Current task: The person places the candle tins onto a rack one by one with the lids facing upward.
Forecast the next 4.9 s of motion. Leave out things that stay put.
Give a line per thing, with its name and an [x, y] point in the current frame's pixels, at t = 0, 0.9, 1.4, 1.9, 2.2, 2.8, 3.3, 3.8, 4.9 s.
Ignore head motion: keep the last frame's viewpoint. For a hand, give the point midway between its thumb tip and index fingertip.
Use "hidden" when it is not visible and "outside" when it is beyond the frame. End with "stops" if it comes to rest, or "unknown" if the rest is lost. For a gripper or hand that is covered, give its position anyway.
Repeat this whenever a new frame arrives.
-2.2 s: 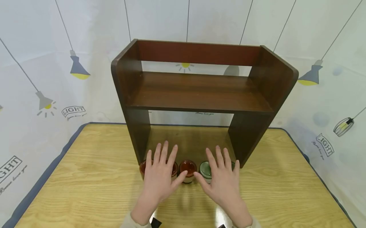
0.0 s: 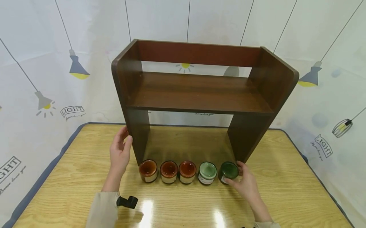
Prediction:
dark green candle jar with black lid: [228, 172] [228, 173] [229, 173] [232, 170] [234, 168] [237, 159] [238, 155] [239, 149] [229, 132]
right hand: [229, 167] [226, 172] [226, 172] [229, 167] [231, 166] [235, 158] [235, 153] [235, 148] [229, 133]

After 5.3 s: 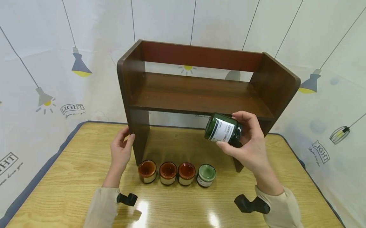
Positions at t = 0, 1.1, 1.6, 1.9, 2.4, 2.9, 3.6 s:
dark green candle jar with black lid: [224, 130] [209, 119] [201, 113] [192, 109] [178, 101] [166, 91] [156, 87]
right hand: [225, 129] [210, 116] [202, 109] [192, 104] [178, 97] [166, 89] [155, 84]

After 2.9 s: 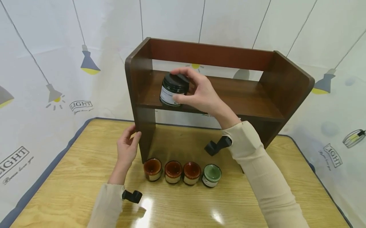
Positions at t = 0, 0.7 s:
dark green candle jar with black lid: [174, 90] [163, 85]
right hand: [174, 88] [162, 82]

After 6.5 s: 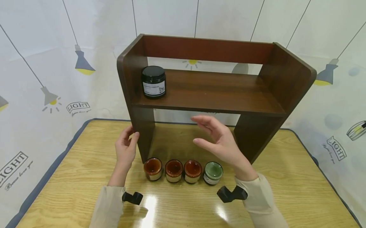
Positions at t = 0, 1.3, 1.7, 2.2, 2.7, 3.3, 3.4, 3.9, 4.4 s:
right hand: [194, 129] [213, 151] [214, 159] [213, 166] [212, 170] [212, 173] [211, 173] [210, 172] [214, 169]

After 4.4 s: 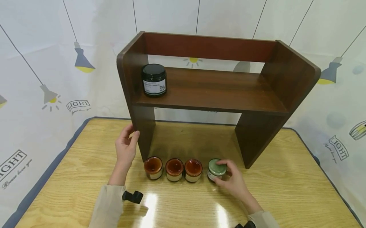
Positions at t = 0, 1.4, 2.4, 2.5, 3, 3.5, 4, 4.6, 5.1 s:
light green candle jar with black lid: [217, 170] [224, 158] [231, 147] [232, 148] [230, 144] [236, 137] [238, 131] [231, 130] [234, 129]
right hand: [214, 169] [224, 154] [232, 142] [231, 142] [230, 140] [236, 129] [239, 122] [230, 124] [227, 125]

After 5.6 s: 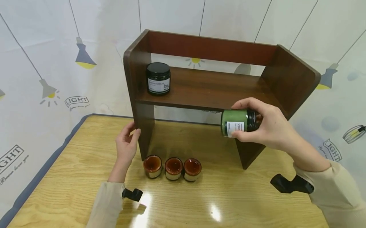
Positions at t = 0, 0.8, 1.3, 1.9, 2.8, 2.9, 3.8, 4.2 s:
light green candle jar with black lid: [240, 124] [228, 98] [228, 97] [226, 87] [203, 86] [200, 85] [191, 82] [189, 81]
right hand: [231, 121] [220, 97] [224, 97] [220, 84] [197, 82] [193, 82] [184, 78] [182, 78]

